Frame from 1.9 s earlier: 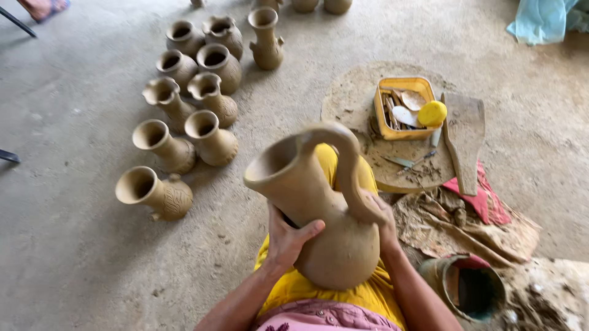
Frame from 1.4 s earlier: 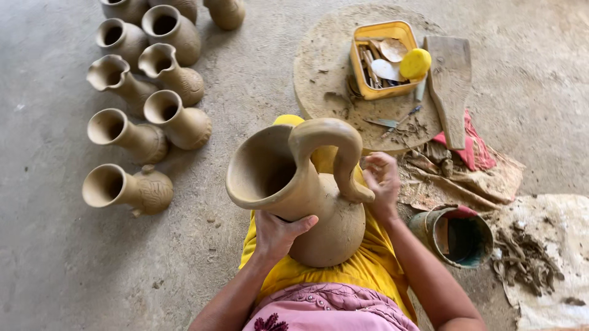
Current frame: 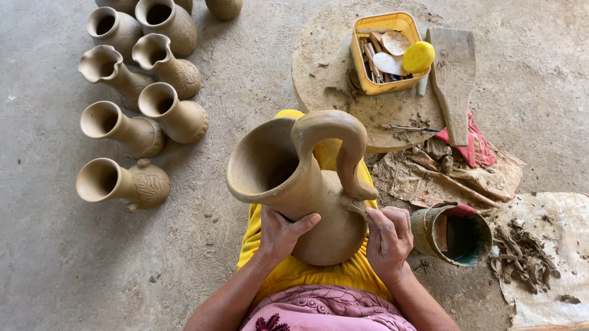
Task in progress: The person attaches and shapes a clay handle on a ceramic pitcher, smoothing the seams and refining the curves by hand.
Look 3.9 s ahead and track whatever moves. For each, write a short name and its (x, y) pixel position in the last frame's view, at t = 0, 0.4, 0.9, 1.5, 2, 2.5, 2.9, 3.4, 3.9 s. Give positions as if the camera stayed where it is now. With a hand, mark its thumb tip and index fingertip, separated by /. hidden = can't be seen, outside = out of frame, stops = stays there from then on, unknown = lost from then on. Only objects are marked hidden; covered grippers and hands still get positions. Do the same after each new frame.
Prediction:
small blade tool with blue-green handle: (359, 209) (355, 206) (350, 204) (388, 206) (429, 203) (374, 221) (355, 201) (348, 221) (343, 220)
left hand: (320, 218)/(304, 190) (319, 216)/(304, 190) (319, 216)/(303, 189) (311, 220)/(296, 185) (309, 217)/(292, 185) (310, 216)/(292, 186) (313, 217)/(299, 188) stops
right hand: (370, 213)/(371, 207) (367, 210)/(367, 207) (362, 210)/(360, 205) (394, 220)/(390, 210) (422, 204)/(415, 212) (377, 224)/(379, 215) (366, 209)/(362, 200) (358, 223)/(356, 216) (356, 222)/(355, 216)

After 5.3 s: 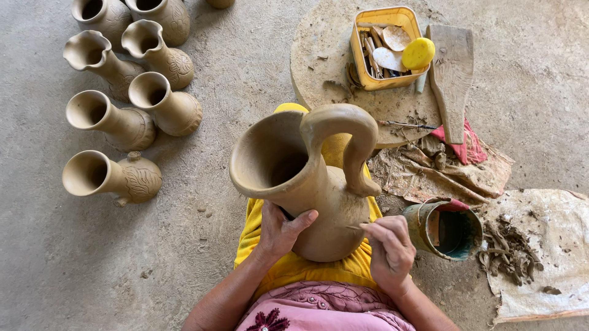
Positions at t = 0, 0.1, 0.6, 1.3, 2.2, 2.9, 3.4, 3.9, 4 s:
clay pitcher with curved handle: (311, 186) (310, 186) (313, 181) (313, 192) (313, 192) (310, 197) stops
small blade tool with blue-green handle: (358, 227) (370, 213) (353, 241) (334, 285) (388, 133) hidden hidden (372, 118) (372, 118)
left hand: (316, 214)/(302, 185) (315, 214)/(300, 184) (313, 214)/(295, 180) (335, 288)/(326, 262) (270, 226)/(270, 211) (255, 198)/(267, 194) (265, 208)/(283, 192) (267, 208)/(278, 184) (267, 207)/(279, 183)
right hand: (368, 224)/(367, 219) (373, 220)/(374, 216) (368, 239)/(366, 236) (345, 297)/(357, 287) (398, 137)/(399, 124) (394, 140)/(369, 117) (370, 156)/(357, 134) (361, 171)/(358, 135) (361, 171)/(359, 136)

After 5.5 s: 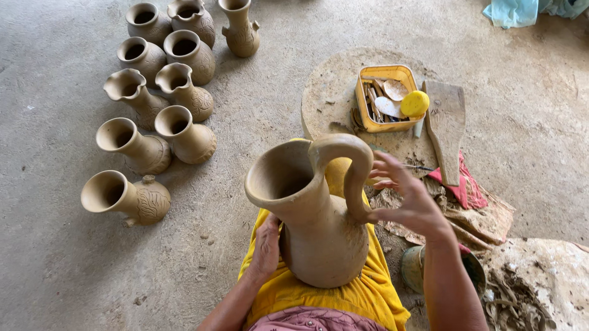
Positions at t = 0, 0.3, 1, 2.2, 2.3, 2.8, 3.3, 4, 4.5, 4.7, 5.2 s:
clay pitcher with curved handle: (314, 211) (318, 206) (319, 202) (318, 197) (318, 197) (317, 199) stops
left hand: (272, 221)/(290, 204) (275, 211)/(274, 198) (310, 217)/(297, 182) (311, 207)/(294, 174) (311, 207)/(292, 175) (312, 210)/(293, 176) (312, 211)/(294, 177) (314, 216)/(295, 180) stops
right hand: (367, 213)/(376, 154) (416, 203)/(404, 200) (363, 192)/(364, 189) (360, 196)/(359, 185) (363, 202)/(363, 185) (353, 194)/(357, 180) stops

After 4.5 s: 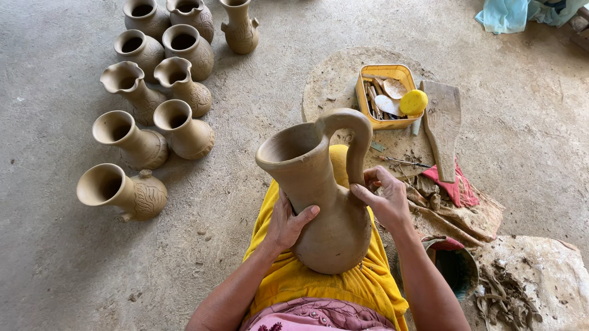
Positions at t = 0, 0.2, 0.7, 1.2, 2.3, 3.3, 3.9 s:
right hand: (352, 190)/(358, 179) (353, 193)/(359, 180) (354, 192)/(360, 177) (352, 192)/(362, 178) (367, 203)/(372, 185) (364, 201)/(366, 186) (360, 199)/(366, 178)

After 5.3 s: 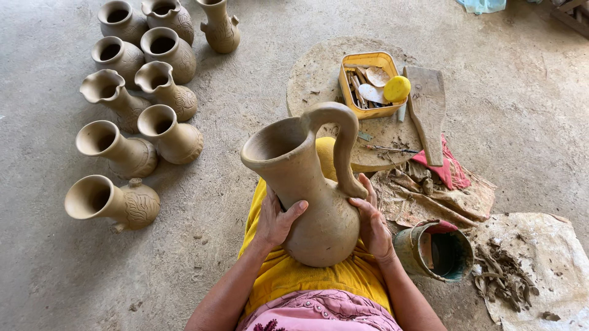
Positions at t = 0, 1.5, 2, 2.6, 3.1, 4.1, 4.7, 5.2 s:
right hand: (378, 214)/(349, 204) (360, 200)/(362, 181) (360, 199)/(365, 179) (370, 195)/(364, 181) (368, 193)/(363, 186) (360, 198)/(361, 181) (358, 199)/(361, 185) (359, 197)/(360, 185)

